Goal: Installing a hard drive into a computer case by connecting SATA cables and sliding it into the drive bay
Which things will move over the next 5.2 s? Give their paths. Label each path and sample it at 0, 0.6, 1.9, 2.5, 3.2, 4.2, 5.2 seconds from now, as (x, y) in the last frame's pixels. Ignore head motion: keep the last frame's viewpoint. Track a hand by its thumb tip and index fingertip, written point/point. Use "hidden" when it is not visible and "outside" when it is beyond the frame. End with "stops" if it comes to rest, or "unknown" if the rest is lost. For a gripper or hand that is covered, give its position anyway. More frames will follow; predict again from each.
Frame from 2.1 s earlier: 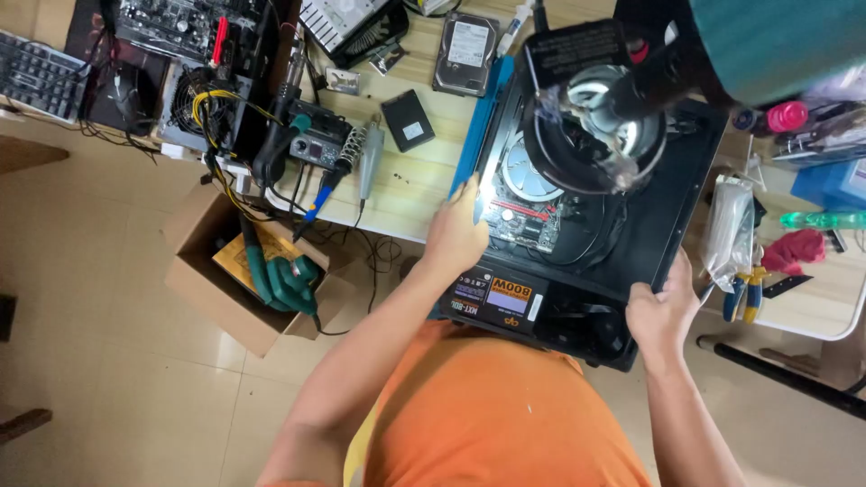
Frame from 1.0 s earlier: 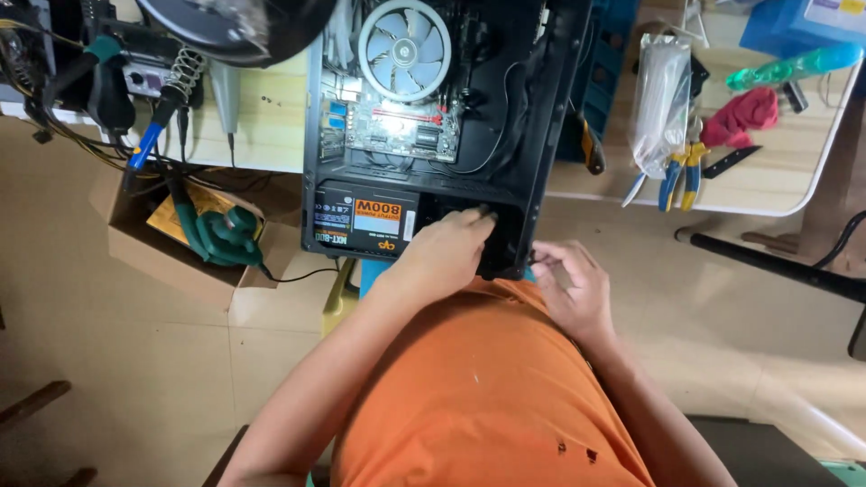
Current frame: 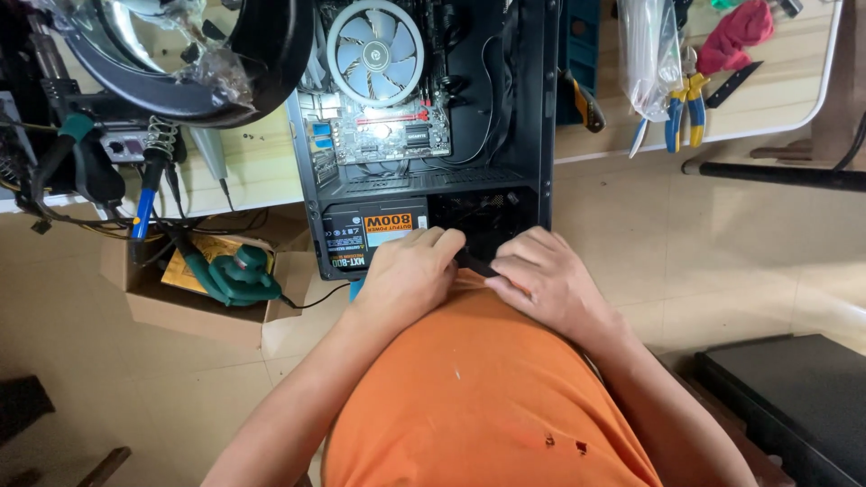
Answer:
flat black power cable with split plug: (474, 262) (447, 301) (408, 330) (399, 333) (385, 318) (274, 326) (258, 302)
black SATA power cable: hidden hidden hidden hidden (527, 248) (557, 322) (576, 257)
left hand: (447, 258)/(452, 253) (436, 261)/(447, 256) (387, 325)/(398, 319) (411, 312)/(399, 320) (397, 297)/(403, 302) (297, 305)/(317, 299) (276, 267)/(308, 263)
right hand: (485, 277)/(491, 268) (492, 312)/(476, 317) (450, 230)/(469, 219) (448, 209)/(452, 220) (542, 220)/(539, 210) (577, 334)/(547, 323) (580, 269)/(572, 241)

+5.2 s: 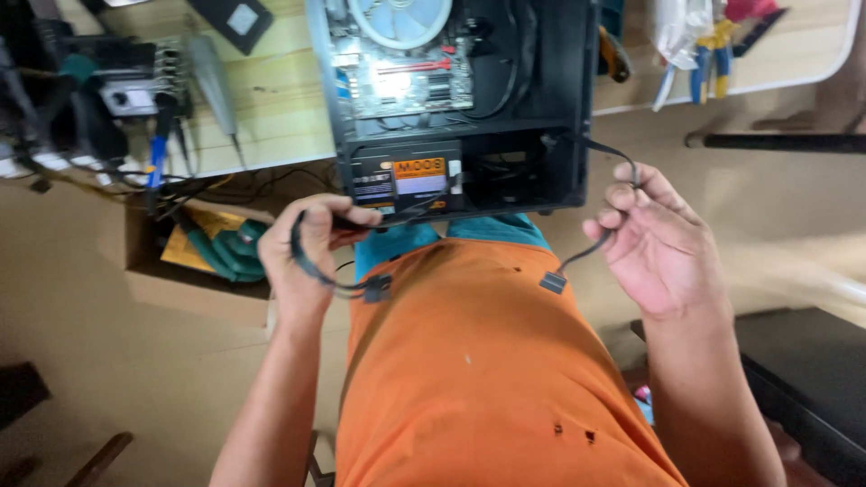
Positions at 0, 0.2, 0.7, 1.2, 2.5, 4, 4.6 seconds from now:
flat black power cable with split plug: (298, 243) (294, 224) (300, 215) (259, 167) (253, 135) (286, 239) (364, 273)
black SATA power cable: (631, 189) (620, 192) (612, 218) hidden (510, 239) stops
left hand: (318, 204)/(346, 205) (314, 193)/(346, 199) (317, 188)/(346, 196) (292, 150)/(324, 157) (270, 119)/(307, 125) (320, 244)/(329, 241) (346, 253)/(367, 256)
right hand: (633, 203)/(624, 176) (621, 208)/(614, 182) (617, 240)/(616, 218) (580, 239)/(560, 208) (512, 232)/(525, 202) (546, 168)/(561, 144) (529, 199)/(542, 142)

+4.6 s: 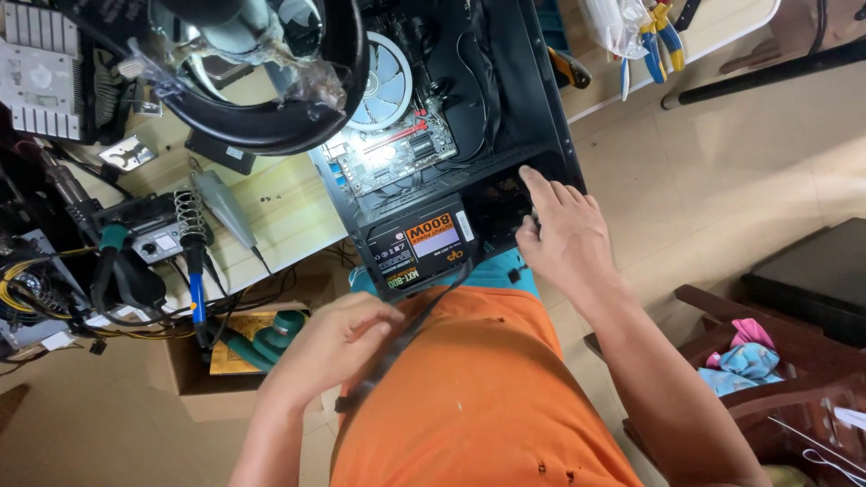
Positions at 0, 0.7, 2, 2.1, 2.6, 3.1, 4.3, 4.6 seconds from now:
flat black power cable with split plug: (403, 338) hidden (418, 327) stops
left hand: (382, 326)/(402, 323) (465, 290)/(477, 283) (437, 91)/(437, 77) (432, 78)/(438, 62) (431, 83)/(429, 60) (431, 95)/(429, 71) (537, 245)/(522, 198) (539, 229)/(531, 197)
right hand: (533, 221)/(527, 167) (527, 204)/(525, 189) (520, 212)/(519, 193) (519, 213)/(521, 195) (514, 215)/(521, 195) (518, 231)/(530, 212) (552, 211)/(540, 205) (550, 218)/(532, 220)

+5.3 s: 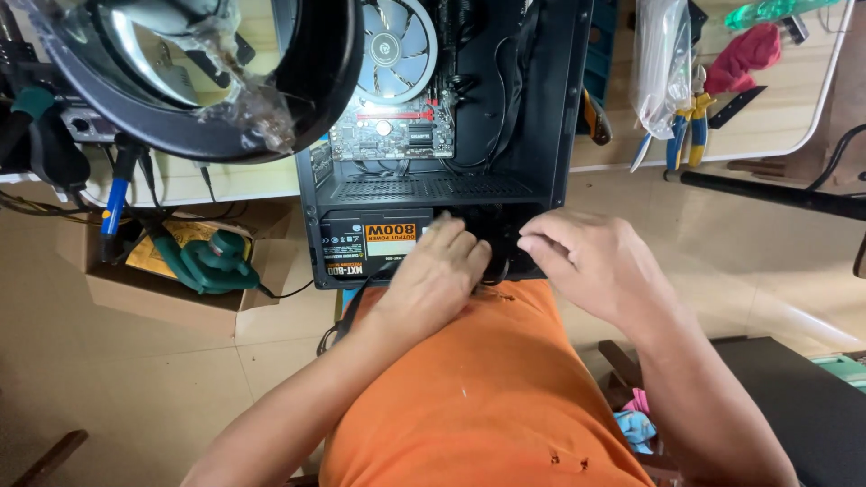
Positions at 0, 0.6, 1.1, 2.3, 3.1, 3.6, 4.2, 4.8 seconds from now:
black SATA power cable: (498, 271) (490, 273) (486, 275) (513, 283) (498, 284) (501, 284) (494, 283) (501, 284)
left hand: (481, 261)/(485, 246) (423, 241)/(437, 226) (422, 239)/(435, 227) (432, 249)/(446, 240) (449, 254)/(459, 246) stops
right hand: (530, 236)/(525, 233) (488, 243)/(483, 244) (476, 215)/(484, 222) (488, 216)/(489, 226) (488, 234)/(489, 229) (489, 230)/(494, 230) (470, 240)/(477, 242) (491, 225)/(492, 221)

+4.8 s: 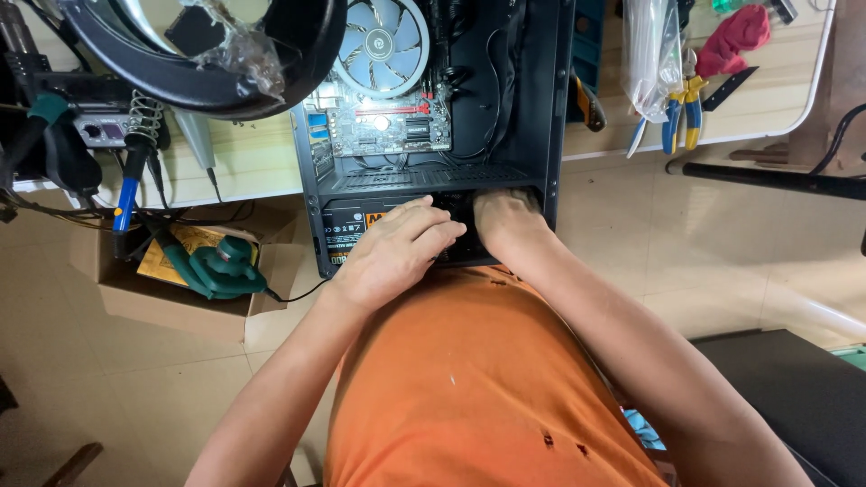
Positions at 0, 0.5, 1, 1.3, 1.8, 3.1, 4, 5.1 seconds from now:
black SATA power cable: (503, 273) (501, 274) (494, 273) (487, 271) (485, 270) (493, 264) hidden (541, 284)
left hand: (452, 238)/(458, 227) (441, 225)/(438, 238) (437, 220)/(438, 223) (435, 222)/(435, 219) (444, 216)/(454, 205) (491, 268)/(472, 212) (489, 273)/(462, 223) (488, 276)/(460, 225)
right hand: (490, 215)/(492, 212) (485, 217)/(486, 215) (473, 233)/(477, 236) (470, 227)/(472, 231) (470, 212)/(468, 216) (459, 196)/(466, 197) (459, 188)/(467, 198) (480, 196)/(484, 202)

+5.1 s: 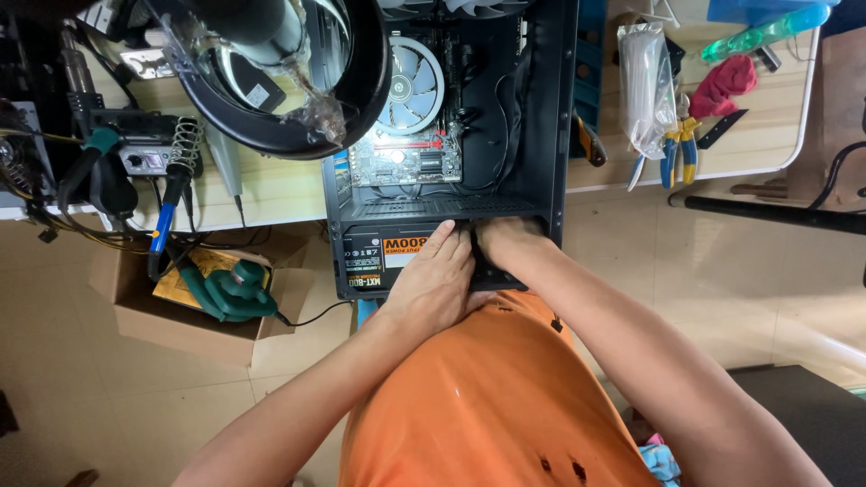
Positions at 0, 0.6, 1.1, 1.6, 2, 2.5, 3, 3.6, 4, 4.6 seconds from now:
black SATA power cable: (548, 308) (549, 303) (493, 265) (487, 255) (481, 247) (493, 244) (489, 240) (493, 236) (486, 247) hidden
silver 3.5-inch hard drive: hidden hidden hidden outside outside outside (262, 21) (241, 125) (218, 239) (550, 341)
left hand: (497, 300)/(470, 251) (503, 302)/(476, 250) (474, 288)/(469, 272) (278, 204)/(283, 182) (295, 129)/(299, 126) (281, 4)/outside outside (281, 24)/outside (230, 260)/(243, 172) (484, 383)/(535, 289)
right hand: (489, 224)/(493, 229) (476, 240)/(479, 247) (496, 246)/(482, 240) (494, 264)/(492, 247) (491, 243)/(484, 234) (498, 253)/(498, 235) (501, 252)/(490, 229) (498, 241)/(495, 225) (492, 247)/(484, 236) (543, 273)/(489, 258)

